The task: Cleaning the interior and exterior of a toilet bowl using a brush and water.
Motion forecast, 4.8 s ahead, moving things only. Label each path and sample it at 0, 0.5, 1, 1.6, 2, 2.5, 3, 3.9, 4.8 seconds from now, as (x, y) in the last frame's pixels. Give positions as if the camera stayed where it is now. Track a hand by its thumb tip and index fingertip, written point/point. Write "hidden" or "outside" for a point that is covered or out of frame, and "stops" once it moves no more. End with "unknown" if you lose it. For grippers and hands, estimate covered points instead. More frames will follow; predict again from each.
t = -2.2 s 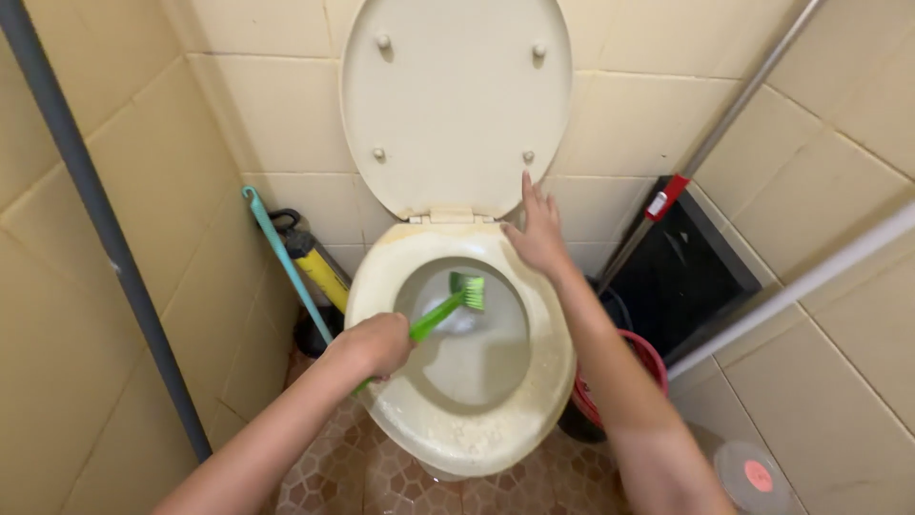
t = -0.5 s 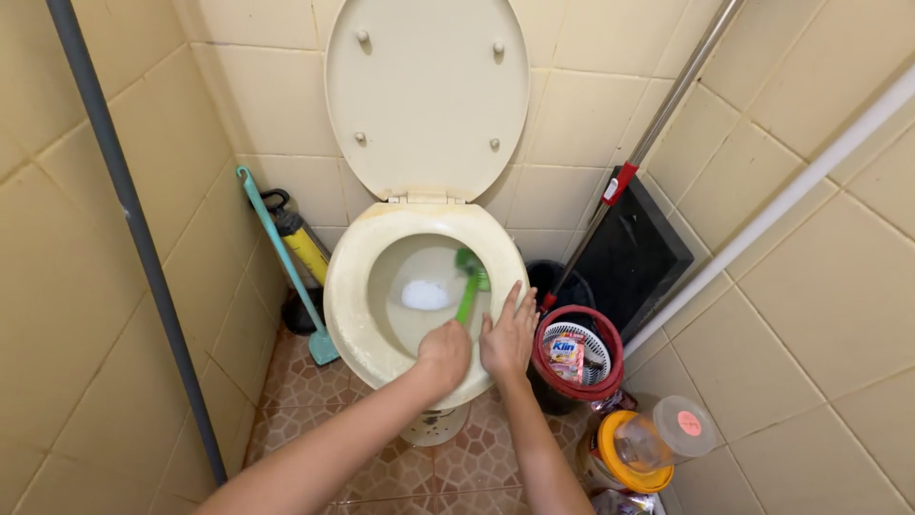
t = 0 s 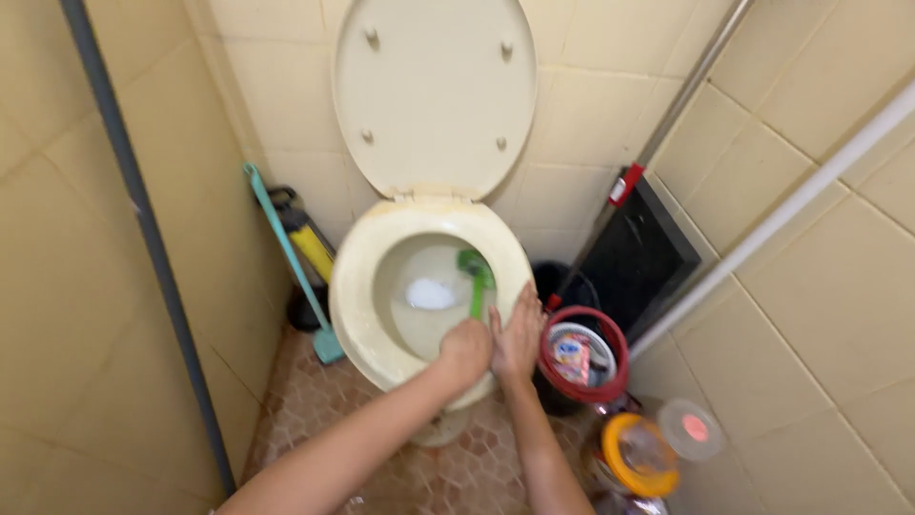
green toilet brush: (476, 303) (471, 293) (444, 295) (471, 315) (439, 292) (426, 313) (435, 327) (426, 319) (446, 307)
left hand: (468, 339)/(465, 335) (454, 322)/(451, 324) (432, 304)/(449, 319) (396, 326)/(379, 287) (389, 318)/(332, 295) (380, 322)/(328, 301) stops
right hand: (492, 306)/(532, 280) (496, 308)/(537, 280) (448, 327)/(446, 325) (476, 348)/(474, 338) (446, 323)/(453, 327) (459, 352)/(454, 345) (456, 344)/(457, 346) (446, 336)/(449, 341) (467, 302)/(469, 303)

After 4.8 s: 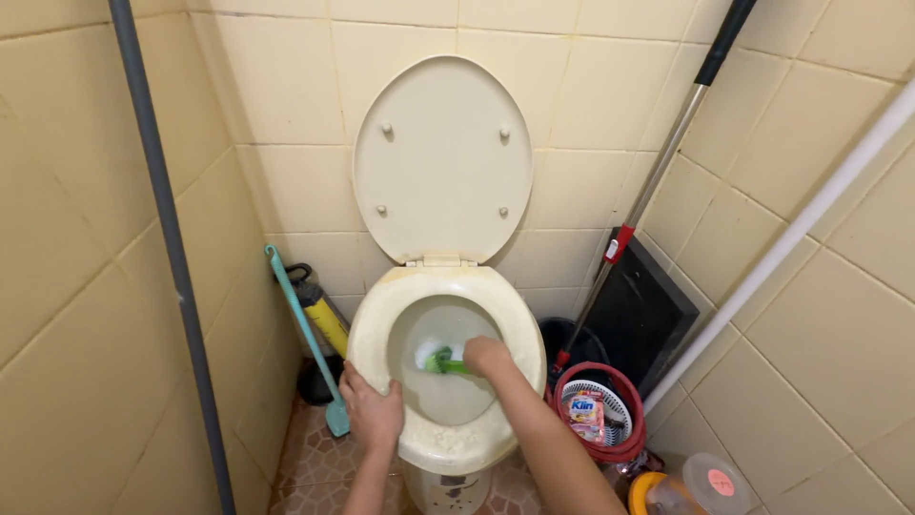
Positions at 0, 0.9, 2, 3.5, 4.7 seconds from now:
green toilet brush: (456, 366) (465, 343) (492, 373) (485, 330) (457, 358)
right hand: (477, 361)/(478, 362) (483, 363)/(484, 366) (498, 433)/(496, 399) (512, 381)/(504, 359) (485, 363)/(489, 371)

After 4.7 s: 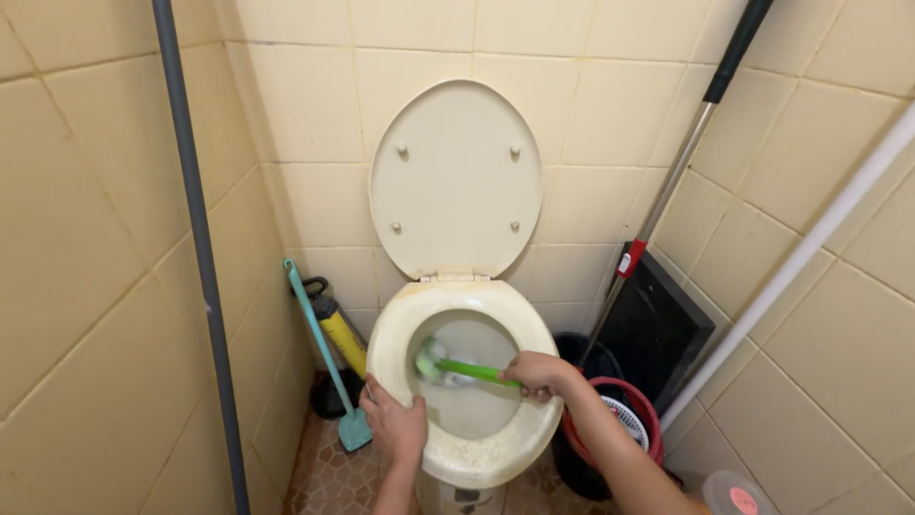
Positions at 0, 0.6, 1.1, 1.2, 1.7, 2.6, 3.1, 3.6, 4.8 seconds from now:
green toilet brush: (473, 370) (450, 384) (477, 366) (463, 371) (437, 381) (457, 403) (484, 392) (467, 369) (485, 379)
right hand: (502, 376)/(506, 384) (467, 407)/(455, 411) (485, 396)/(475, 400) (469, 391)/(460, 397) (455, 406)/(447, 416) (490, 423)/(492, 412) (524, 407)/(526, 405) (491, 384)/(490, 385) (517, 411)/(521, 409)

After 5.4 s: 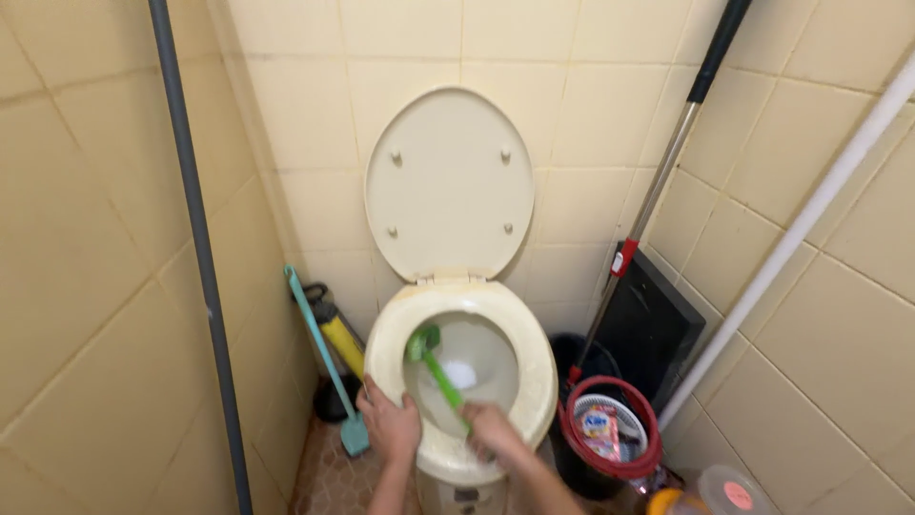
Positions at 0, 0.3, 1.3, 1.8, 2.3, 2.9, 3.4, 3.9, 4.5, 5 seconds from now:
green toilet brush: (445, 383) (447, 378) (447, 374) (429, 396) (461, 393) (490, 340) (466, 373) (472, 355) (467, 398) (472, 420)
left hand: (406, 393)/(363, 374) (405, 394)/(362, 376) (414, 403)/(368, 386) (403, 399)/(359, 381) (402, 396)/(359, 378) (403, 396)/(360, 379) (404, 404)/(358, 388) (403, 399)/(359, 379) (401, 402)/(358, 381) (424, 429)/(386, 402)
right hand: (466, 412)/(457, 415) (466, 411)/(459, 417) (456, 392)/(451, 404) (449, 423)/(443, 423) (505, 401)/(501, 392) (525, 387)/(519, 381) (492, 382)/(492, 382) (502, 372)/(492, 359) (502, 387)/(517, 381) (497, 422)/(500, 419)

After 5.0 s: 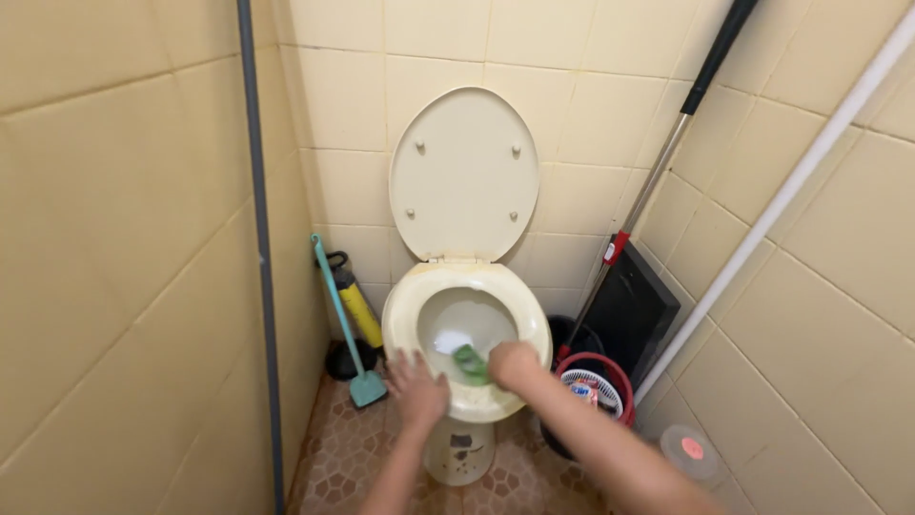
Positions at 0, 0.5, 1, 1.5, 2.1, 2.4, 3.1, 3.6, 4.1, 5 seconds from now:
green toilet brush: (479, 368) (449, 352) (459, 347) (425, 355) outside outside outside outside outside outside
left hand: (438, 372)/(405, 349) (455, 405)/(440, 375) (464, 417)/(437, 380) (436, 473)/(383, 411) outside outside outside outside outside outside
right hand: (500, 369)/(503, 368) (458, 398)/(468, 392) (467, 393)/(474, 384) (441, 448)/(445, 430) outside outside outside outside outside outside

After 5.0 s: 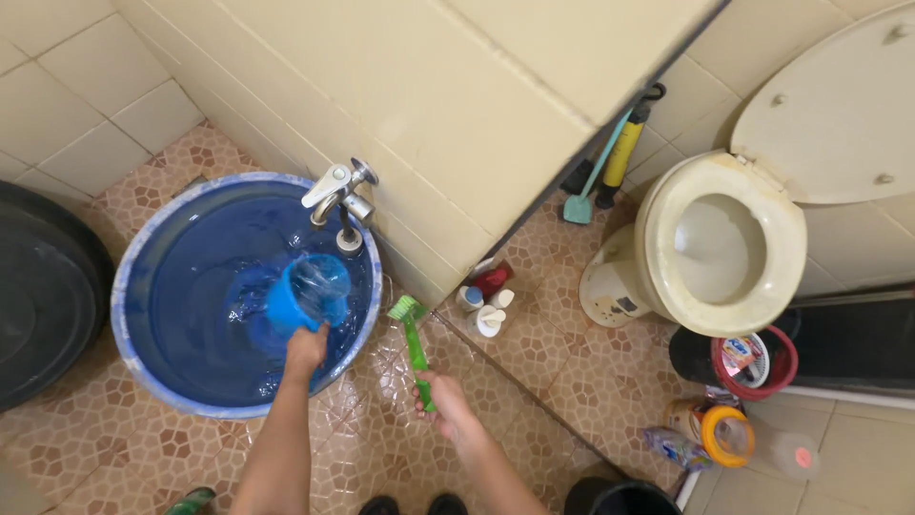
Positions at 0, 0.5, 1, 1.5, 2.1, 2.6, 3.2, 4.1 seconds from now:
green toilet brush: (416, 352) (465, 414) (652, 406) (762, 357) (796, 333) (889, 251) (803, 226) (868, 266)
blue plastic water dipper: (309, 296) (336, 363) (559, 361) (670, 277) (750, 216) (840, 115) (737, 108) (835, 118)
left hand: (327, 323)/(314, 341) (346, 404)/(343, 413) (541, 381)/(523, 413) (646, 312)/(617, 326) (697, 254)/(676, 251) (760, 164)/(735, 163) (672, 161)/(657, 154) (734, 193)/(723, 180)
right hand: (420, 374)/(417, 379) (471, 448)/(465, 450) (659, 451)/(643, 448) (765, 406)/(745, 382) (802, 379)/(776, 355) (886, 291)/(857, 274) (818, 280)/(787, 258) (880, 298)/(838, 296)

